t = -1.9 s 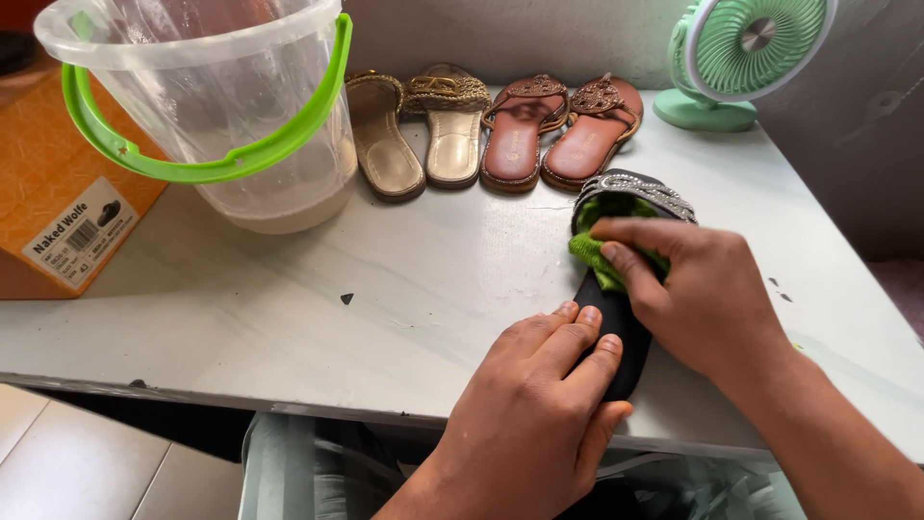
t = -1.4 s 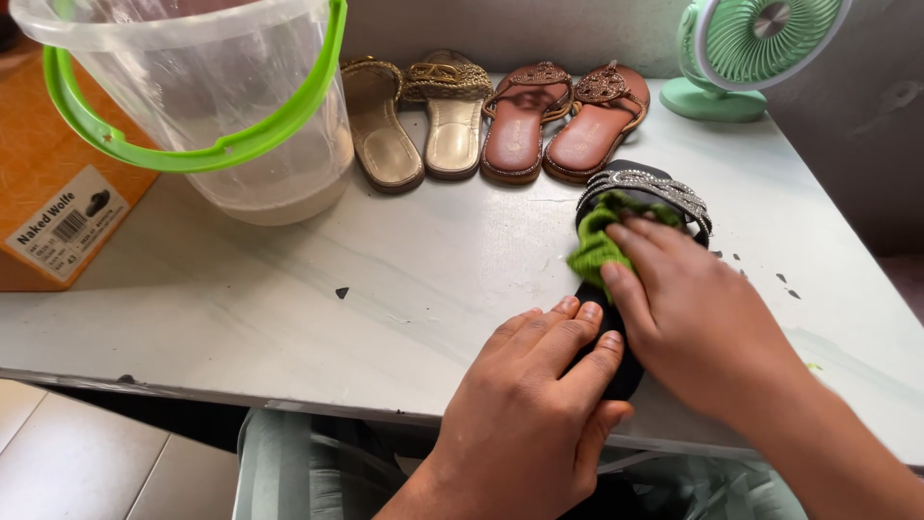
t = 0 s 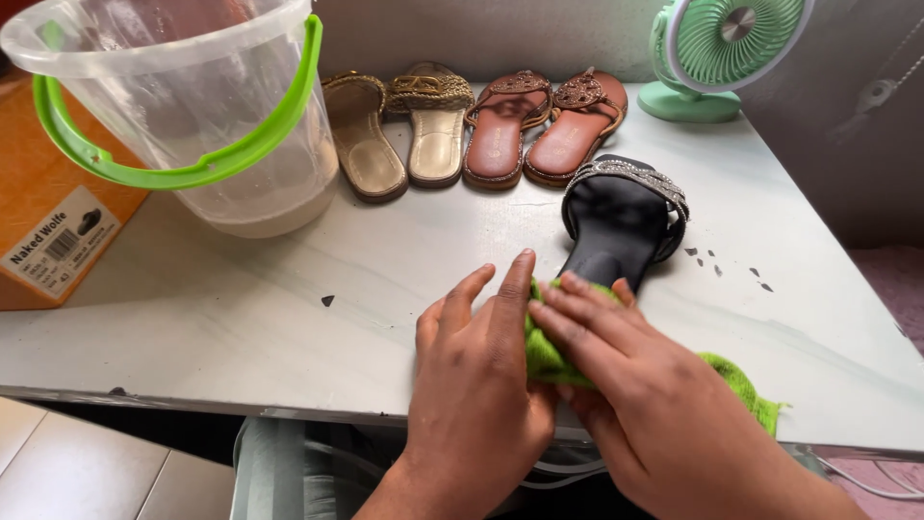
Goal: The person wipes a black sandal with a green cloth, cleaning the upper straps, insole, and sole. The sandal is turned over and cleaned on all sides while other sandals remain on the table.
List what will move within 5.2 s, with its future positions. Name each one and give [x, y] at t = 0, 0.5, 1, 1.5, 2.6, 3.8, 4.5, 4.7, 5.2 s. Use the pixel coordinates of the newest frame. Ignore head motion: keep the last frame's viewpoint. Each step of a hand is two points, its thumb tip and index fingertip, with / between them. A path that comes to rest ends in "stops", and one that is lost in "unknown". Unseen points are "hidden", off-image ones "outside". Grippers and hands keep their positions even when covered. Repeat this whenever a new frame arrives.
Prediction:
black sandal with rhinestone straps: [606, 261] [607, 265] [604, 263] [606, 262] [636, 271] [635, 270] [640, 263] stops
green cloth: [585, 344] [611, 255] [694, 277] [566, 341] [625, 324] [623, 359] [694, 301] [717, 351] [700, 320]
left hand: [536, 382]/[530, 258] [568, 374]/[553, 263] [564, 375]/[541, 255] [539, 371]/[488, 228] [536, 373]/[471, 232] [699, 250]/[630, 316] [682, 263]/[623, 318] [677, 266]/[639, 311] [612, 341]/[631, 301]
right hand: [580, 390]/[534, 304] [639, 303]/[612, 240] [700, 283]/[661, 235] [625, 390]/[554, 355] [535, 365]/[534, 358] [581, 414]/[545, 381] [699, 342]/[682, 315] [648, 394]/[629, 370] [669, 337]/[667, 292]

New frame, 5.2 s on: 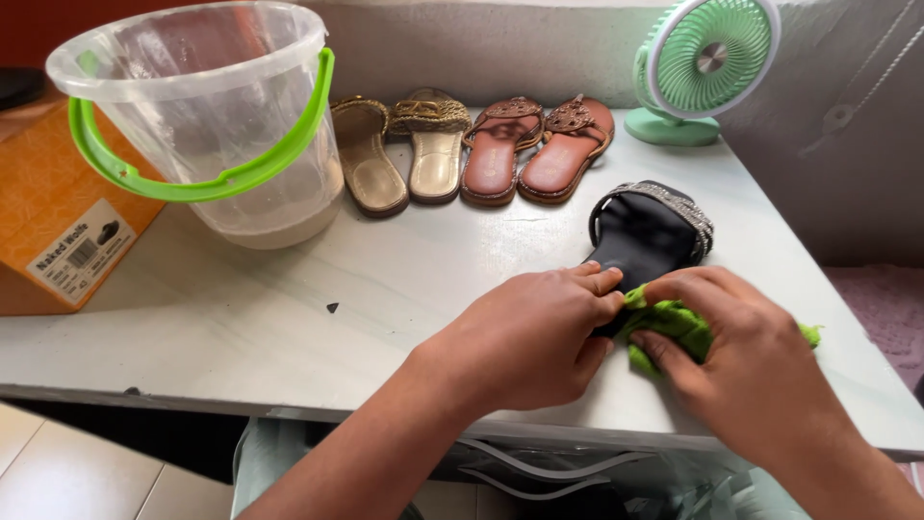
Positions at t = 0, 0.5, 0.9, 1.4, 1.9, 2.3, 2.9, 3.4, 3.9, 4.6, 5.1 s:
black sandal with rhinestone straps: [624, 270] [613, 268] [616, 270] [615, 274] [616, 274] [614, 272] [605, 268] stops
green cloth: [679, 328] [652, 331] [685, 309] [665, 395] [635, 408] [640, 418] [658, 417] [608, 369] [617, 329] [543, 354] [611, 362]
left hand: [598, 347]/[616, 310] [563, 351]/[606, 312] [564, 353]/[609, 307] [548, 354]/[607, 306] [557, 371]/[591, 309] [664, 471]/[608, 328] [632, 457]/[609, 335] [604, 404]/[566, 314] [621, 346]/[564, 304] [499, 329]/[561, 288] [591, 373]/[624, 303]
right hand: [651, 345]/[648, 303] [641, 347]/[634, 316] [658, 315]/[656, 295] [590, 422]/[583, 405] [579, 402]/[563, 365] [641, 334]/[624, 317] [584, 233]/[607, 198] stops

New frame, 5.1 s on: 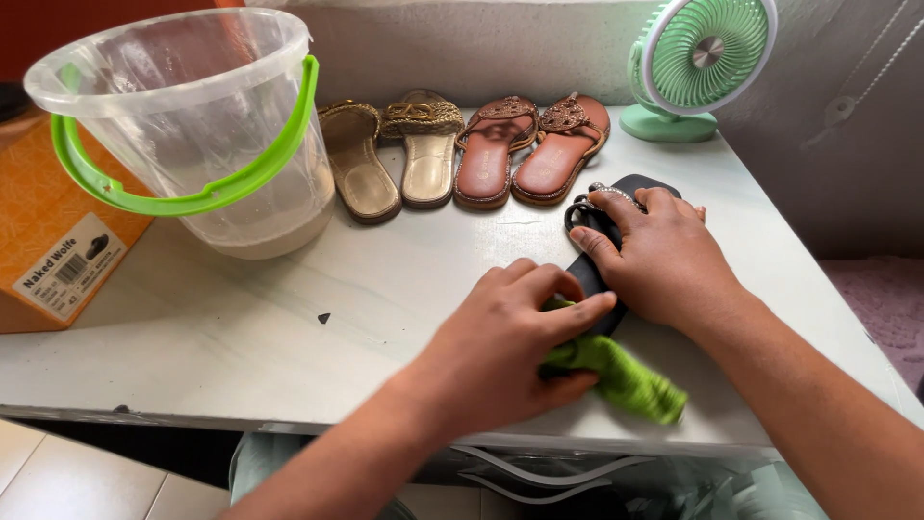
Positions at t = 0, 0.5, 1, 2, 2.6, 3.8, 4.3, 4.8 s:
green cloth: [606, 367] [622, 325] [573, 368] [548, 252] [544, 276] [549, 282] [565, 264] [537, 300]
left hand: [587, 377]/[619, 305] [618, 339]/[564, 226] [532, 370]/[557, 241] [568, 233]/[601, 191] [531, 272]/[583, 216] [544, 287]/[538, 298] [560, 266]/[549, 273] [530, 307]/[521, 315]

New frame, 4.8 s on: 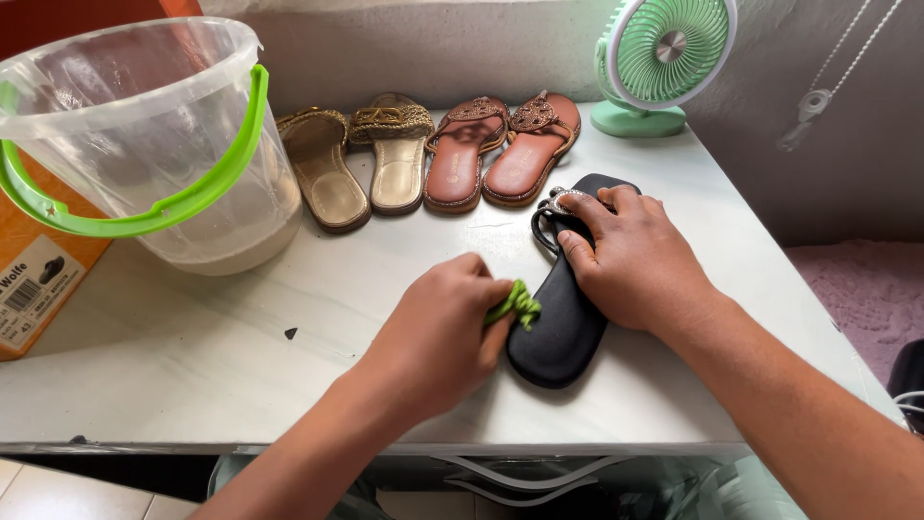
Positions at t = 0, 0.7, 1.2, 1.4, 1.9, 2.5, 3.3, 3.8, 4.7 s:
green cloth: [514, 305] [494, 338] [547, 246] [538, 261] [518, 403] [491, 307] [560, 388] [500, 371] [489, 313]
left hand: [506, 313]/[498, 321] [480, 343]/[499, 331] [528, 247]/[530, 258] [526, 266]/[514, 280] [491, 418]/[489, 406] [473, 315]/[471, 314] [540, 406]/[540, 387] [485, 386]/[491, 360] [472, 327]/[469, 329]

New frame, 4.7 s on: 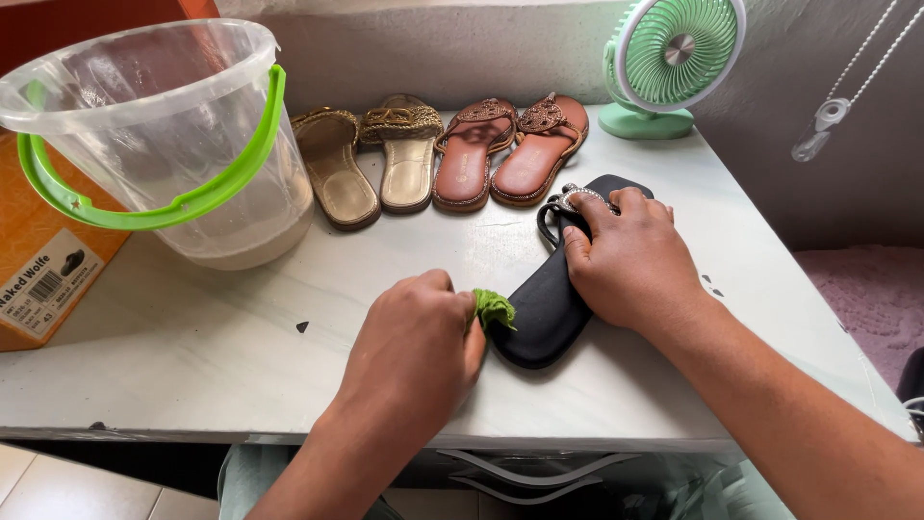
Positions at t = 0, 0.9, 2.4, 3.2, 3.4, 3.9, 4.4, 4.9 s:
black sandal with rhinestone straps: [569, 273] [576, 275] [570, 273] [571, 272] [569, 272] [569, 269] [574, 258] [525, 210]
green cloth: [491, 308] [502, 407] [616, 303] [611, 341] [634, 289] [611, 286] [686, 272] [613, 200]
left hand: [473, 322]/[471, 324] [512, 337]/[517, 309] [552, 298]/[553, 324] [551, 314]/[544, 340] [544, 330]/[563, 327] [548, 327]/[563, 328] [554, 343]/[565, 264] [502, 277]/[490, 229]
right hand: [571, 233]/[578, 199] [516, 306]/[519, 257] [649, 304]/[630, 264] [641, 342]/[610, 293] [669, 293]/[645, 249] [637, 300]/[636, 255] [686, 309]/[686, 260] [621, 210]/[597, 166]

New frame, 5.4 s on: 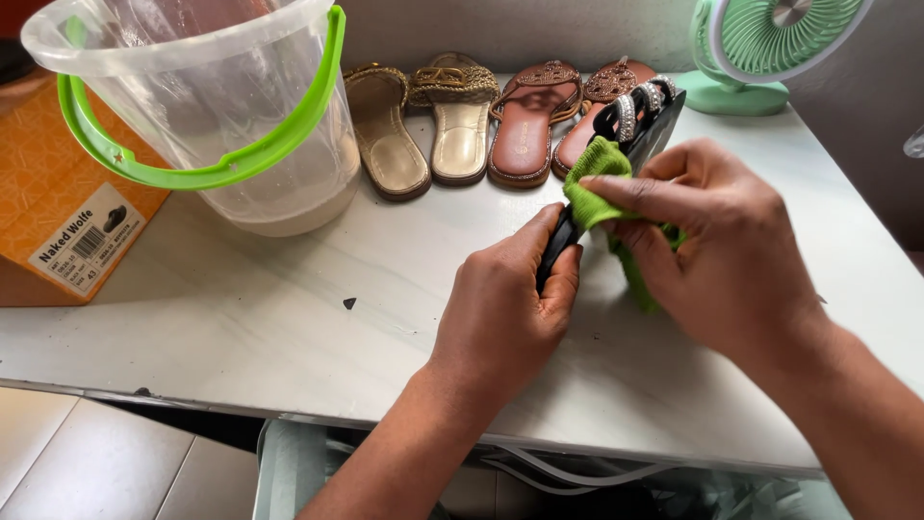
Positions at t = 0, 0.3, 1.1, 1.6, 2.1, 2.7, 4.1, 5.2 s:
black sandal with rhinestone straps: [601, 181] [599, 191] [607, 193] [607, 199] [612, 197] [598, 205] [642, 213] [677, 232]
green cloth: [614, 202] [606, 210] [760, 96] [671, 143] [592, 226] [554, 272] [569, 305] [528, 296]
left hand: [566, 260]/[569, 224] [565, 258]/[574, 231] [570, 260]/[572, 235] [574, 264]/[573, 229] [567, 279]/[576, 244] [541, 320]/[543, 304] [652, 375]/[525, 230] [530, 276]/[514, 249]
right hand: [634, 234]/[590, 195] [630, 235]/[587, 196] [784, 44]/[773, 22] [676, 150]/[675, 103] [601, 273]/[584, 222] [580, 316]/[539, 262] [579, 315]/[550, 261] [588, 271]/[562, 230]

